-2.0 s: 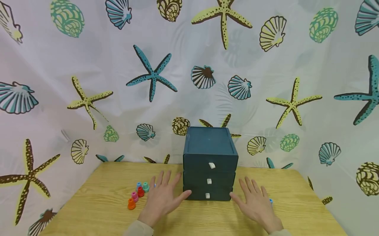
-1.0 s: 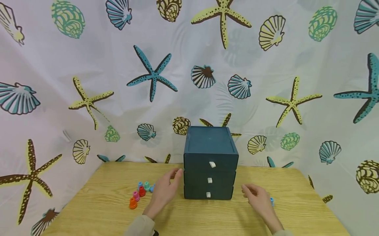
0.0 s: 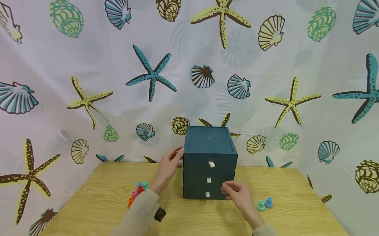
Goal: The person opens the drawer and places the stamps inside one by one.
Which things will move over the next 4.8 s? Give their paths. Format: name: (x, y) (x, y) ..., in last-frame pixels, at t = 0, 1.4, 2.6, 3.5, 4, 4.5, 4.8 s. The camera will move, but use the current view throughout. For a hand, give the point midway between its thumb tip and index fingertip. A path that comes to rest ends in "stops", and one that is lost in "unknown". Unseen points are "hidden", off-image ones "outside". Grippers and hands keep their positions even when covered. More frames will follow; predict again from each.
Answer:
dark teal top drawer with white pull tab: (210, 162) (210, 162) (210, 164) (213, 174) (213, 180) (213, 184) (213, 186)
right hand: (210, 177) (200, 160) (199, 162) (200, 172) (201, 177) (202, 181) (202, 182)

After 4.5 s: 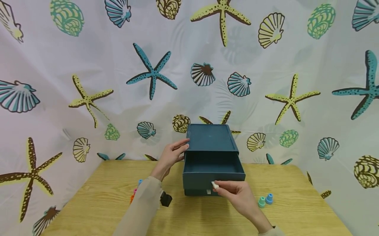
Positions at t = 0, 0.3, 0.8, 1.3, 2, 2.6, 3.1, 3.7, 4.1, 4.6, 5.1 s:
right hand: (203, 178) (203, 179) (203, 180) (211, 180) (234, 172) (240, 171) (243, 173) (250, 180) (251, 184) (251, 188) (250, 188)

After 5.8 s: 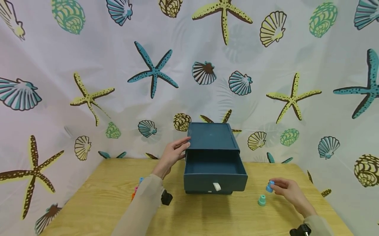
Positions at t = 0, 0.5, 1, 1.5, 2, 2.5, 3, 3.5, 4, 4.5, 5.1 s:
small blue stamp: (270, 187) (266, 181) (262, 175) (256, 170) (252, 162) (247, 157) (238, 155) (230, 155) (224, 156) stops
right hand: (252, 175) (248, 169) (243, 164) (239, 160) (236, 154) (232, 149) (225, 147) (217, 148) (212, 149) stops

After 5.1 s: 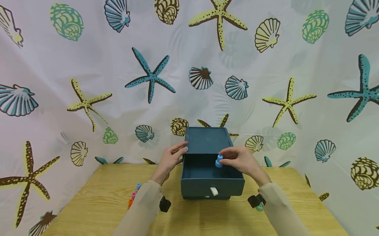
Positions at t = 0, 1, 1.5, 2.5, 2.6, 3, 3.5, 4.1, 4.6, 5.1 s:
small blue stamp: (219, 161) (220, 172) stops
right hand: (206, 154) (210, 152) (221, 153) (233, 165) (234, 167) (238, 172) (241, 179) (243, 186) (241, 192) (241, 195)

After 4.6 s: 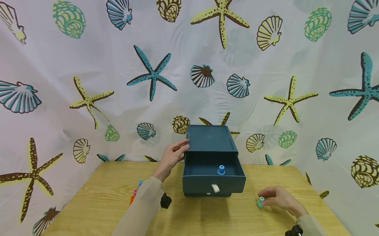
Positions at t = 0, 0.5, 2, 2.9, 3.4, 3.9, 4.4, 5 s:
small mint green stamp: (261, 203) (261, 203) (256, 186) (251, 173) (249, 168) (247, 162) (241, 157) (231, 157)
right hand: (242, 190) (241, 193) (236, 174) (232, 163) (230, 159) (228, 153) (223, 149) (214, 149)

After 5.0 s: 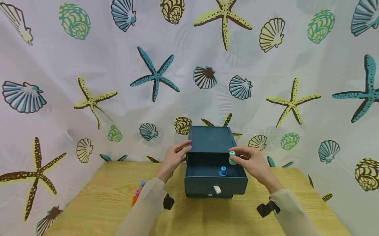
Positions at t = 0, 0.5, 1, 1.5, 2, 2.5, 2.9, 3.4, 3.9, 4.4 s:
small mint green stamp: (233, 158) (223, 160) (217, 158) (210, 159) (210, 160) (209, 161) (209, 162) (206, 170) stops
right hand: (216, 150) (208, 152) (203, 151) (198, 151) (198, 152) (197, 154) (197, 154) (200, 151) (213, 152) (226, 154)

